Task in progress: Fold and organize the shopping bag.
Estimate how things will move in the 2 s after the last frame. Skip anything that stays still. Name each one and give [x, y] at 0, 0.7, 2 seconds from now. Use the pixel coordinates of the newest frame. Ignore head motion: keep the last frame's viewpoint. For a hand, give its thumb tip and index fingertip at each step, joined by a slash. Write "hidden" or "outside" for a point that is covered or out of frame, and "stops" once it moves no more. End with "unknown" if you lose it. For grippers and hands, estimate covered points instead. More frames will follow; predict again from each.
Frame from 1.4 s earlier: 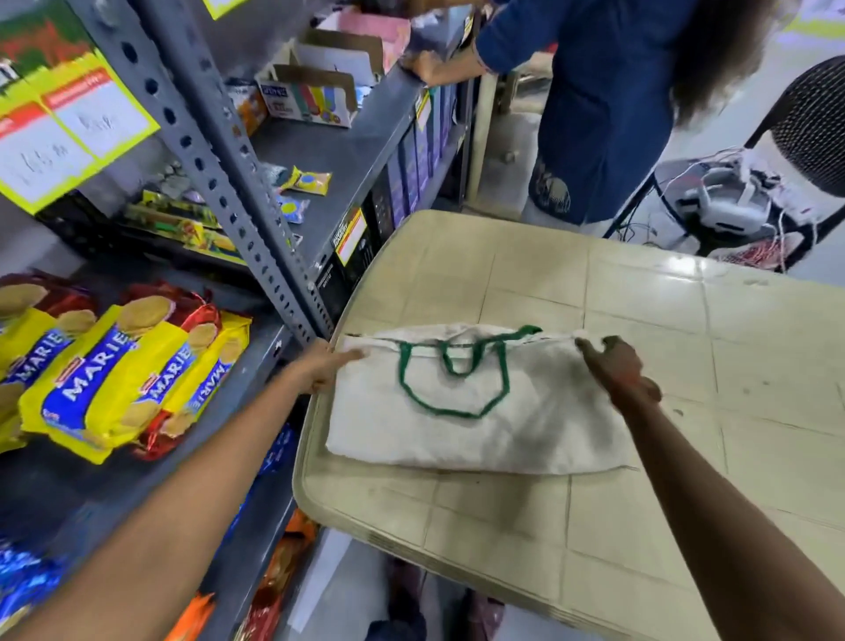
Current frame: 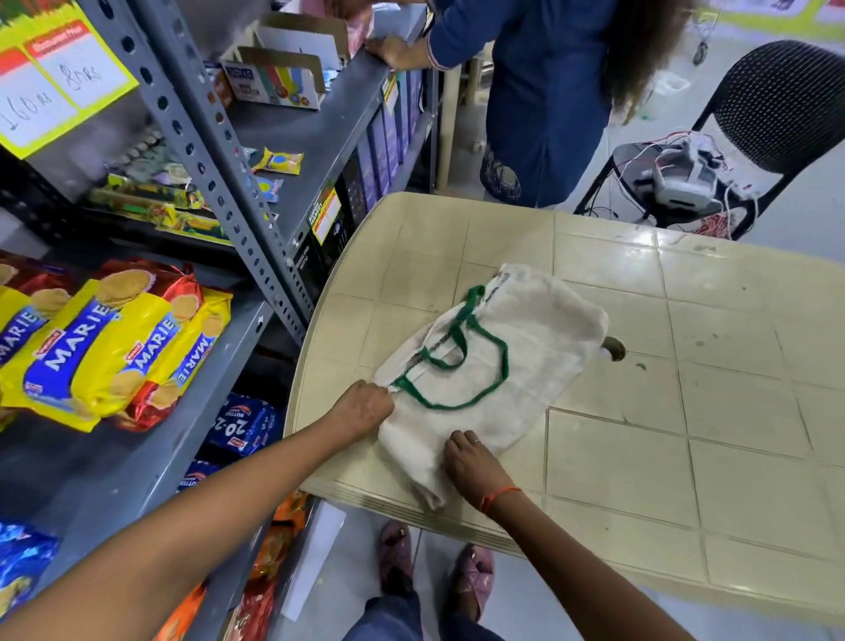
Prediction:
white cloth shopping bag with green handles: [486, 373] [457, 376] [442, 405]
left hand: [370, 416]/[375, 405] [420, 317]/[415, 322] [425, 401]/[426, 372]
right hand: [442, 484]/[451, 478] [512, 324]/[502, 345] [461, 395]/[463, 363]

